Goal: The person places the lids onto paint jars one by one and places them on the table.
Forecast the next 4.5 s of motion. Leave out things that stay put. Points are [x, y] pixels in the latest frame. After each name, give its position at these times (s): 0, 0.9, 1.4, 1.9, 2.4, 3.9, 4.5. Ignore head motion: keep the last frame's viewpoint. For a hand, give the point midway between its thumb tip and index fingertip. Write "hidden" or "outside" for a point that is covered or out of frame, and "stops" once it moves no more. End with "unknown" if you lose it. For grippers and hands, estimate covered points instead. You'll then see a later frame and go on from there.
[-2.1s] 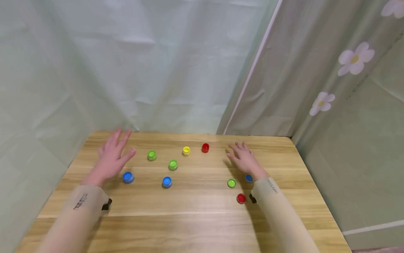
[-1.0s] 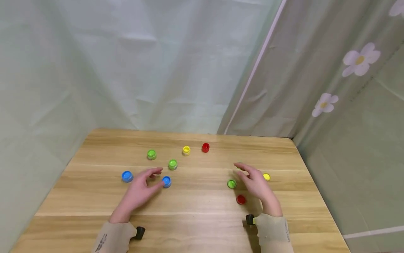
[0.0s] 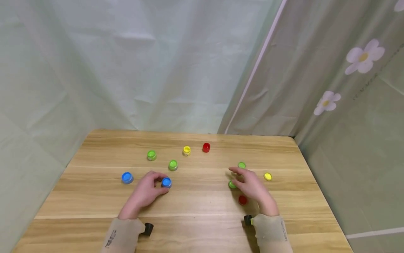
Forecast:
small blue paint jar: [166, 183] [172, 173] [190, 168] [201, 168] [199, 168] [203, 170] [202, 171]
green jar lid: [232, 185] [231, 184] [230, 156] [217, 159] [218, 158] [211, 165] [209, 166]
left hand: [160, 184] [165, 175] [185, 170] [195, 169] [194, 169] [196, 170] [195, 172]
right hand: [224, 175] [222, 184] [218, 156] [209, 161] [208, 156] [204, 164] [201, 167]

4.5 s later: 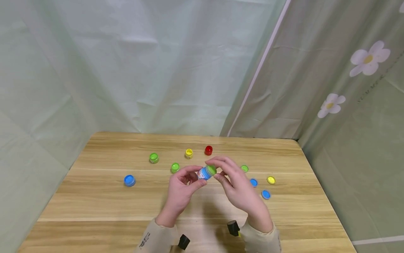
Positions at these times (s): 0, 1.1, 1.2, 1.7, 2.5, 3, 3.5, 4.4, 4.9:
green jar lid: [211, 169] [222, 165] [224, 165] [225, 165] [229, 164] [234, 174] [232, 186] stops
left hand: [197, 175] [196, 174] [197, 173] [196, 173] [194, 172] [193, 171] stops
right hand: [203, 170] [213, 164] [215, 164] [217, 164] [220, 163] [224, 177] [226, 189] [253, 185] [256, 197]

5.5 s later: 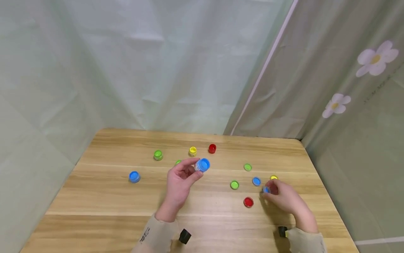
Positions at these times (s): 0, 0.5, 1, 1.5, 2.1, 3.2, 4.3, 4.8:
blue jar lid: [266, 190] [238, 161] [222, 158] [215, 165] [212, 168] [212, 169] stops
left hand: [194, 166] [198, 170] [197, 169] [197, 168] [197, 169] [199, 171] [196, 168] [200, 173]
right hand: [257, 190] [230, 164] [211, 157] [206, 165] [203, 168] [202, 169] [203, 173] [204, 173]

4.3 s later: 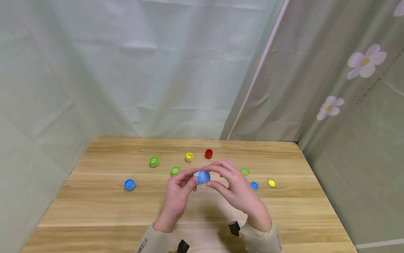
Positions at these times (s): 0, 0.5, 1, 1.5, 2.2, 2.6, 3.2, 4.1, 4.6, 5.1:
small blue paint jar: [199, 177] [201, 177] [202, 177] [199, 177] [202, 178] [203, 180] [203, 179] [198, 186] [195, 188] [195, 188]
blue jar lid: [205, 177] [208, 177] [208, 176] [206, 177] [208, 177] [210, 179] [210, 177] [199, 183] [196, 185] [195, 185]
left hand: [192, 174] [196, 178] [195, 177] [193, 174] [197, 178] [199, 181] [198, 180] [193, 185] [190, 187] [190, 187]
right hand: [198, 178] [200, 178] [207, 174] [199, 178] [202, 179] [202, 180] [201, 180] [211, 170] stops

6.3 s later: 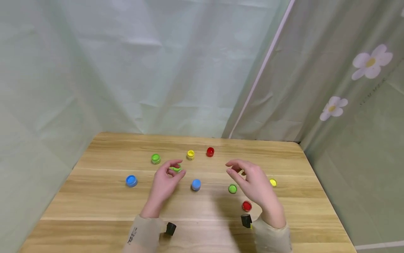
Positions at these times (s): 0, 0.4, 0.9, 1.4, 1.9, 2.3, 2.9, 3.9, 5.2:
green jar lid: [232, 189] [232, 189] [232, 189] [232, 189] [232, 189] [232, 189] [233, 190] [234, 169] [209, 171]
small green paint jar: [177, 169] [177, 169] [177, 169] [174, 167] [177, 160] [185, 164] [186, 165] [191, 168] [199, 173]
left hand: [176, 167] [166, 167] [169, 168] [168, 165] [172, 158] [179, 165] [179, 164] [183, 167] [194, 173]
right hand: [220, 169] [243, 173] [251, 184] [250, 184] [240, 177] [227, 184] [223, 193] [224, 169] [200, 171]

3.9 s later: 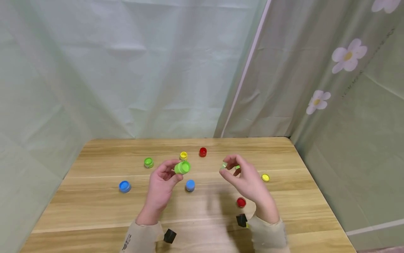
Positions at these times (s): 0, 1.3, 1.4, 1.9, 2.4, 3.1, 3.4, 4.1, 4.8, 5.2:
green jar lid: [224, 166] [199, 170] [199, 170] [199, 170] stops
small green paint jar: [182, 168] [190, 173] stops
left hand: [175, 168] [186, 173] [185, 173] [187, 174] [186, 174] [187, 174] [187, 174] [185, 172] [187, 173] [188, 174]
right hand: [215, 168] [191, 171] [191, 171] [191, 171] [190, 173] stops

